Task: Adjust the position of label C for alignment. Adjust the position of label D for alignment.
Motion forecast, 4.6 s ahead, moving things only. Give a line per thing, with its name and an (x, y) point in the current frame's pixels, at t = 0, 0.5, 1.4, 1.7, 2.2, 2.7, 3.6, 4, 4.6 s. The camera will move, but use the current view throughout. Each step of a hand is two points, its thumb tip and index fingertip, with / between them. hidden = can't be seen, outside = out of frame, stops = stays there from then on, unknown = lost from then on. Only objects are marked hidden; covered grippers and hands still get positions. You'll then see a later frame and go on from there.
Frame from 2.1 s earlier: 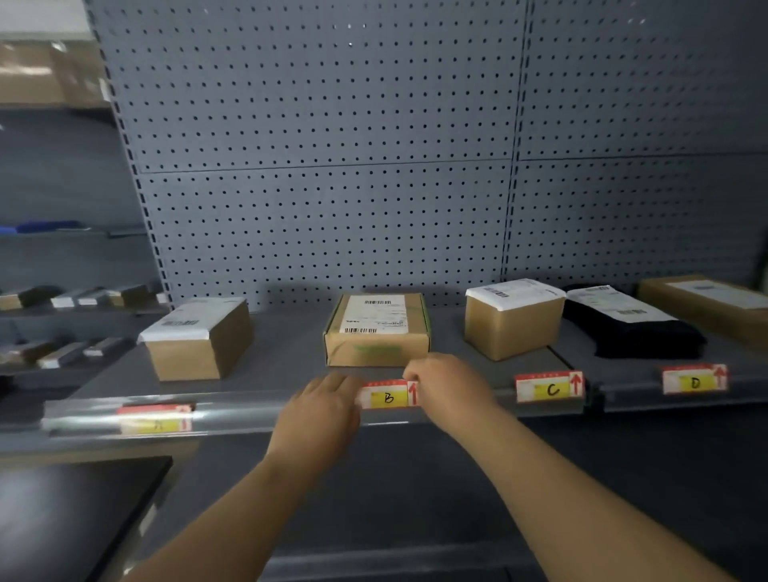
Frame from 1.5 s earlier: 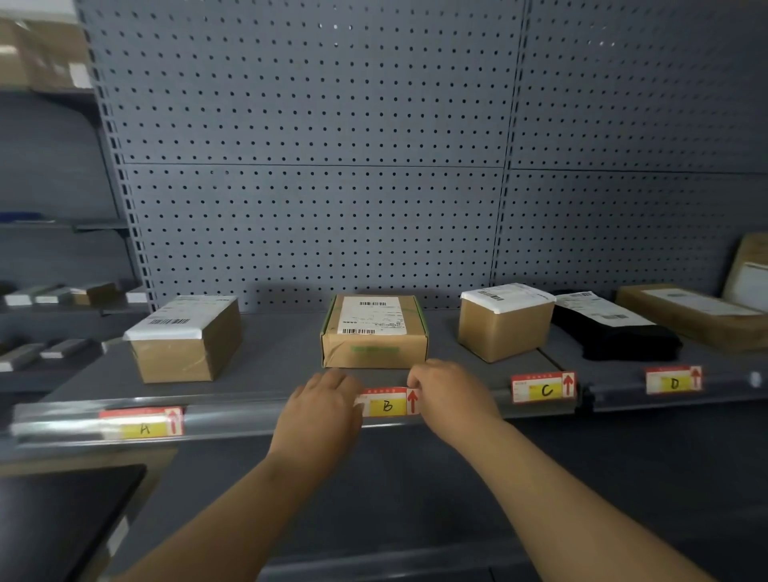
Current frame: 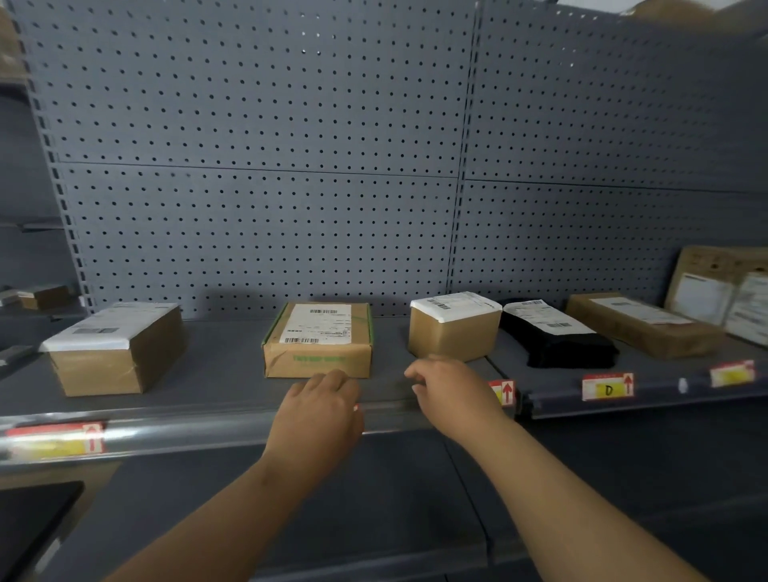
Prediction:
red and yellow label C: (500, 392) (481, 396) (475, 403) (474, 404) (476, 405) (475, 407) (482, 410) (465, 410) (465, 410)
left hand: (353, 424)/(351, 412) (463, 390)/(461, 371) (465, 396)/(464, 385) (461, 395)/(462, 386) (462, 396)/(463, 386) (464, 402)/(464, 386) (475, 402)/(471, 390) (555, 403)/(549, 389) (584, 393)/(590, 376)
right hand: (418, 377)/(404, 369) (509, 384)/(495, 374) (511, 387)/(498, 388) (508, 387)/(497, 386) (513, 388)/(499, 387) (510, 391)/(498, 386) (520, 386)/(508, 381) (598, 377)/(585, 366) (642, 376)/(621, 373)

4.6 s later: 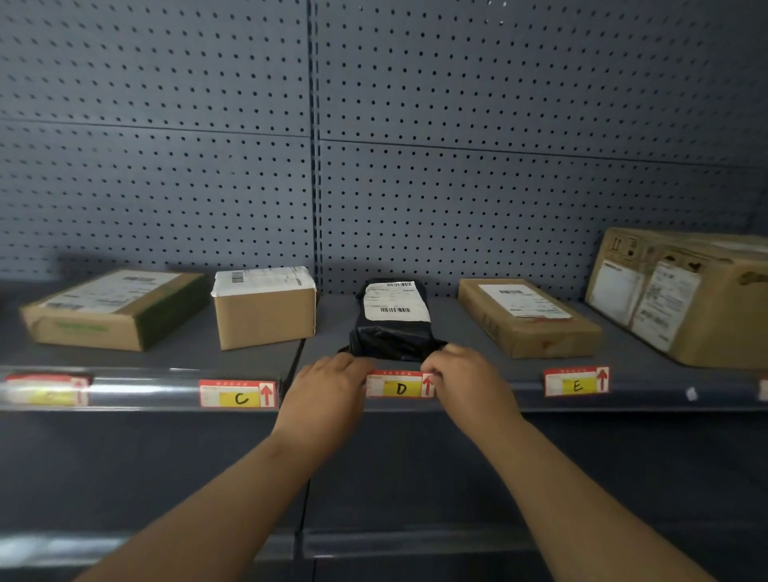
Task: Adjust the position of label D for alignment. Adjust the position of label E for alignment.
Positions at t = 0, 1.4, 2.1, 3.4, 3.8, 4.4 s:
red and yellow label D: (401, 385) (396, 397) (422, 397) stops
left hand: (356, 388)/(371, 370) (347, 419)/(357, 404) (409, 393)/(406, 389) (557, 407)/(564, 390) (556, 405)/(563, 391) (546, 407)/(553, 395)
right hand: (439, 375)/(422, 369) (439, 377)/(423, 382) (492, 346)/(472, 342) (617, 373)/(602, 371) (613, 375)/(598, 372) (613, 390)/(604, 389)

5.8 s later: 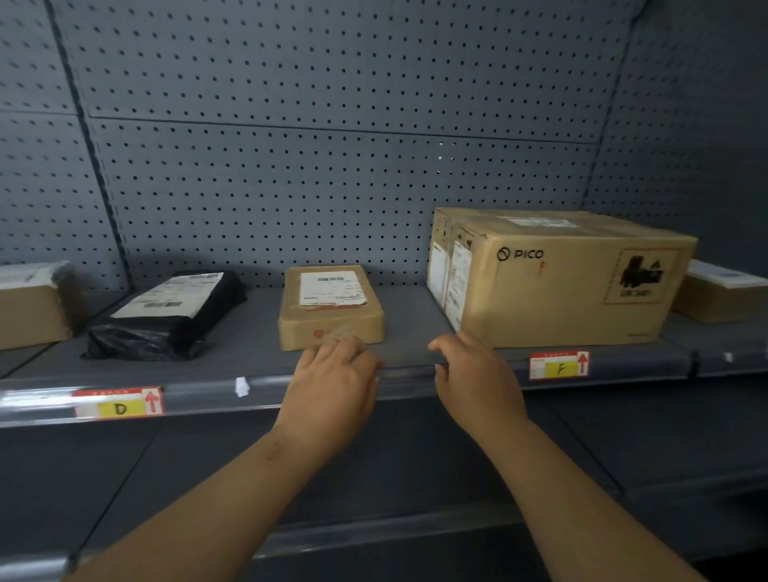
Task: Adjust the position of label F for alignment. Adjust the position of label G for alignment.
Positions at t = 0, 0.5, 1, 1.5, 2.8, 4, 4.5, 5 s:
red and yellow label F: (559, 366) (557, 365) (555, 365) (548, 366) (547, 368) (546, 376) (515, 379) (515, 379)
left hand: (367, 387)/(372, 372) (527, 375)/(533, 357) (545, 370)/(548, 348) (544, 362)/(540, 349) (545, 360)/(544, 349) (542, 374)/(542, 360) (651, 349)/(644, 330) outside
right hand: (441, 357)/(430, 335) (593, 345)/(572, 334) (604, 353)/(591, 355) (589, 350)/(579, 350) (592, 359)/(584, 345) (605, 368)/(601, 360) (694, 335)/(669, 332) outside

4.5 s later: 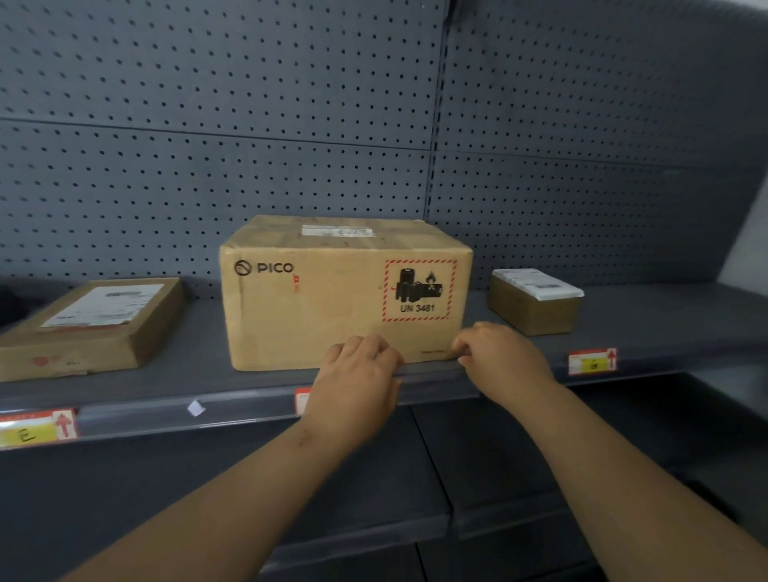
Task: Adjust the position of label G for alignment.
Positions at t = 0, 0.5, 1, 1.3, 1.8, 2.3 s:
left hand: (400, 372)/(403, 350) (564, 352)/(554, 338) (580, 362)/(582, 343) (579, 360)/(582, 340) (582, 352)/(577, 335) (572, 355)/(572, 340)
right hand: (466, 353)/(452, 349) (617, 354)/(598, 350) (626, 361)/(618, 354) (619, 365)/(607, 353) (619, 359)/(606, 346) (623, 362)/(602, 354)

